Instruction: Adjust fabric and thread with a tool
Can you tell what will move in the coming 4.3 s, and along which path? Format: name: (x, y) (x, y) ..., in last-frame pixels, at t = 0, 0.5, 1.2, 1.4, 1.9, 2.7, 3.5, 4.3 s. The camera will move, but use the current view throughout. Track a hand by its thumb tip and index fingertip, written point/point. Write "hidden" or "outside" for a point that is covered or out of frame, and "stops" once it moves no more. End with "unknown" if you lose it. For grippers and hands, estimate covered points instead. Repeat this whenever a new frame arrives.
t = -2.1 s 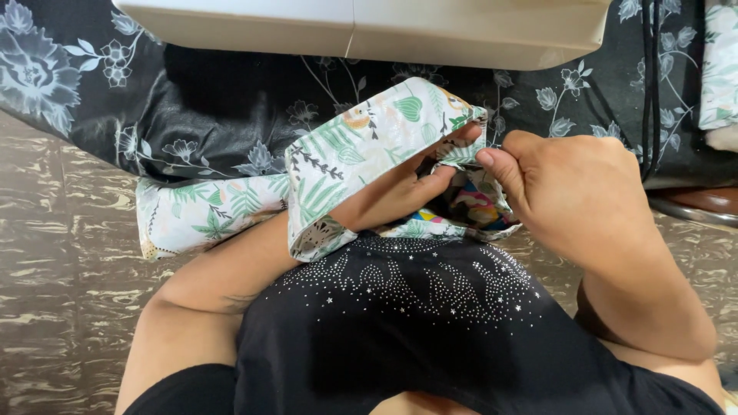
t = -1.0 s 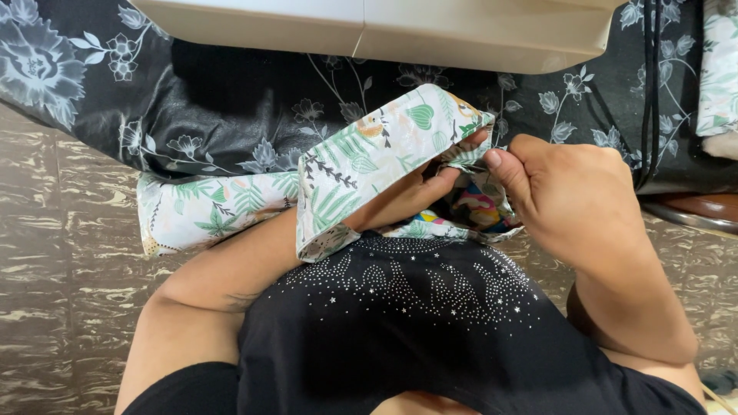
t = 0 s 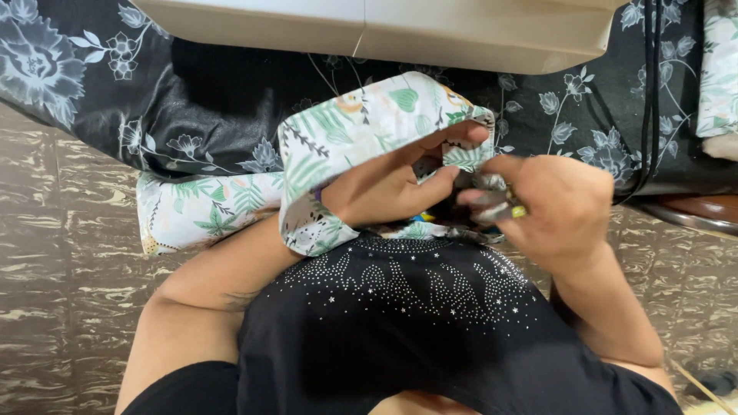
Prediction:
white leaf-print fabric bag with strap: (311, 175) (296, 195) (296, 195) (297, 194) (296, 195) (295, 195) (330, 176) (345, 172)
metal thread snips with yellow-green grips: (498, 201) (465, 225) (479, 227) (503, 180) hidden hidden (516, 233) (537, 202)
left hand: (454, 172)/(477, 129) (458, 149)/(470, 134) (453, 170)/(475, 126) (453, 169)/(475, 124) (452, 170)/(472, 120) (445, 166)/(469, 124) (463, 201)/(458, 196) (473, 174)/(466, 185)
right hand: (466, 195)/(482, 173) (479, 179)/(467, 173) (464, 190)/(473, 178) (515, 193)/(508, 183) (487, 152)/(548, 193) (473, 146)/(528, 188) (479, 204)/(482, 191) (521, 204)/(512, 203)

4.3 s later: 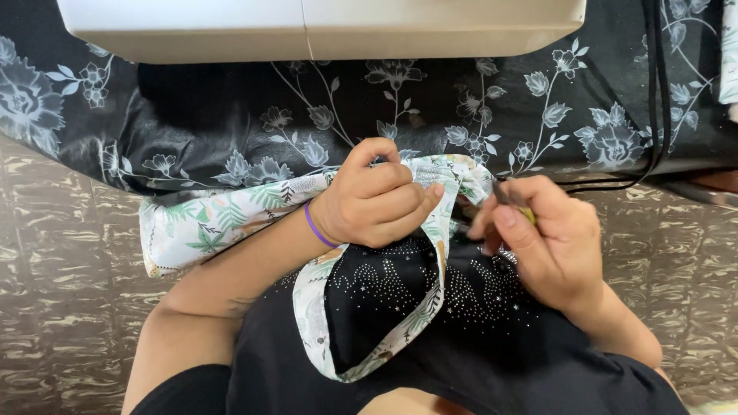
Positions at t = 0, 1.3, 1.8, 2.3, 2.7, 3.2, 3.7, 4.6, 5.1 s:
white leaf-print fabric bag with strap: (304, 189) (289, 198) (292, 195) (298, 186) (299, 181) stops
metal thread snips with yellow-green grips: (515, 205) (465, 198) (466, 203) (494, 210) (486, 216) (485, 215) (482, 210) (482, 208) (476, 202)
left hand: (439, 181)/(433, 193) (411, 188)/(417, 181) (414, 183)/(408, 192) (440, 185)/(429, 191) (437, 189)/(418, 201) (431, 190)/(418, 205) (432, 188)/(418, 203) (434, 187)/(420, 199) (436, 183)/(422, 196)
right hand: (497, 208)/(490, 207) (455, 203)/(457, 228) (457, 208)/(446, 224) (483, 204)/(456, 211) (479, 215)/(446, 214) (479, 214)/(445, 213) (476, 211)/(442, 207) (476, 209)/(443, 204) (472, 207)/(448, 200)

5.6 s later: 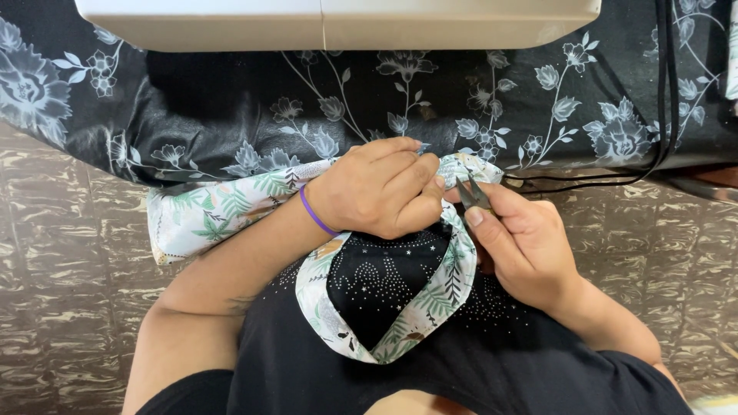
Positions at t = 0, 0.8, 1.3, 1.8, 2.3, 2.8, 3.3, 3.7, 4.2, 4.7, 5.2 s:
left hand: (440, 182)/(419, 196) (439, 181)/(421, 195) (439, 178)/(433, 184) stops
right hand: (474, 210)/(452, 194) (472, 206)/(446, 192) (469, 196)/(445, 182) (469, 197)/(447, 186) (476, 198)/(450, 193) (479, 205)/(454, 209) (479, 204)/(452, 208) (478, 204)/(452, 206) (479, 199)/(453, 202) (474, 198)/(451, 192) (483, 200)/(459, 216)

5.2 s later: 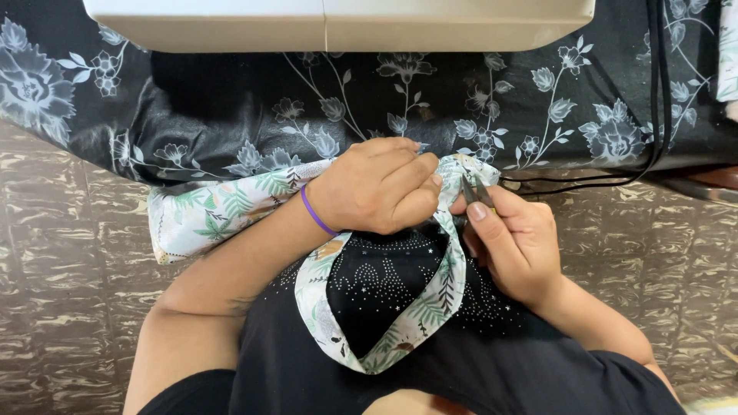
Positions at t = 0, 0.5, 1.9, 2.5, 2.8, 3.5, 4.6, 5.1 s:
left hand: (442, 185)/(431, 185) (446, 186)/(430, 182) (438, 184)/(433, 178) (437, 187)/(430, 183) (436, 186)/(432, 182) (423, 183)/(457, 178) (435, 177)/(448, 178) (435, 178)/(448, 177)
right hand: (478, 203)/(455, 219) (476, 202)/(456, 227) (488, 191)/(451, 212) (487, 188)/(461, 220) (498, 192)/(463, 222) (503, 185)/(472, 228) (498, 185)/(463, 212) (489, 184)/(464, 218)

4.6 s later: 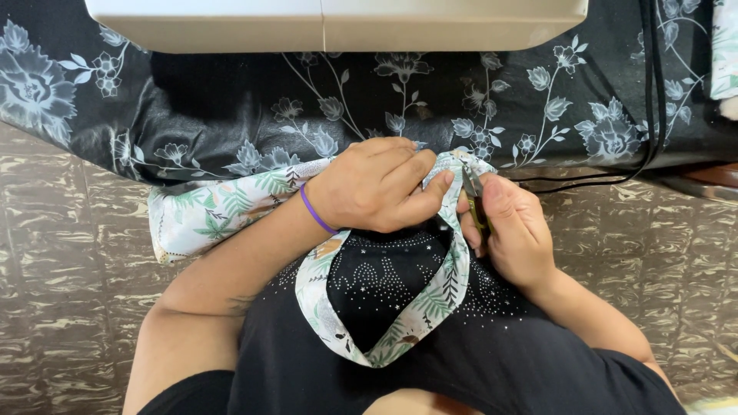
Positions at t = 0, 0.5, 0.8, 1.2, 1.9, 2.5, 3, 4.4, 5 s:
metal thread snips with yellow-green grips: (475, 201) (472, 199) (475, 200) (476, 202) (477, 204) (476, 202) (472, 199) (493, 201) (496, 208)
left hand: (432, 175)/(445, 176) (431, 176)/(445, 175) (434, 178)/(443, 174) (435, 181)/(445, 176) (431, 178)/(445, 175) (432, 179)/(446, 172) (436, 179)/(443, 173) (435, 173)/(443, 164) (447, 192)/(456, 174)
right hand: (494, 182)/(460, 210) (485, 181)/(461, 216) (488, 183)/(464, 217) (491, 184)/(463, 217) (489, 180)/(464, 219) (490, 181)/(462, 214) (485, 183)/(459, 215) (459, 204)/(468, 225) (455, 206)/(467, 212)

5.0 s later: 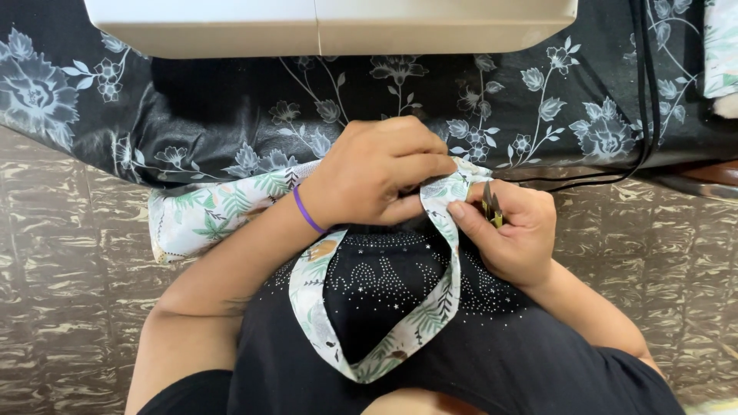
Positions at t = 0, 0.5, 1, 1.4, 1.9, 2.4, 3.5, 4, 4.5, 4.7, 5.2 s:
white leaf-print fabric bag with strap: (294, 181) (289, 184) (290, 185) (291, 185) (294, 184) (294, 183) (338, 225) (322, 181) (307, 229) (298, 227) (284, 221)
metal thread snips with yellow-green grips: (491, 205) (483, 209) (489, 209) (489, 205) (482, 183) (486, 176) (492, 170) (496, 173) (456, 213) (456, 218) (482, 178)
left hand: (441, 188)/(450, 171) (439, 181)/(443, 178) (429, 182)/(437, 183) (428, 186)/(435, 183) (432, 190)/(435, 184) (432, 188)/(438, 183) (425, 174)/(436, 176) (426, 151)/(407, 147) (421, 135)/(402, 121) (404, 124)/(405, 138) (413, 172)/(437, 114)
right hand: (451, 203)/(463, 209) (442, 194)/(453, 199) (451, 196)/(458, 189) (452, 193)/(463, 184) (459, 169)/(452, 170) (463, 165)/(456, 173) (462, 168)/(460, 165) (486, 182)/(475, 168) (464, 178)/(452, 173) (454, 191)/(450, 174) (438, 169)/(445, 155)

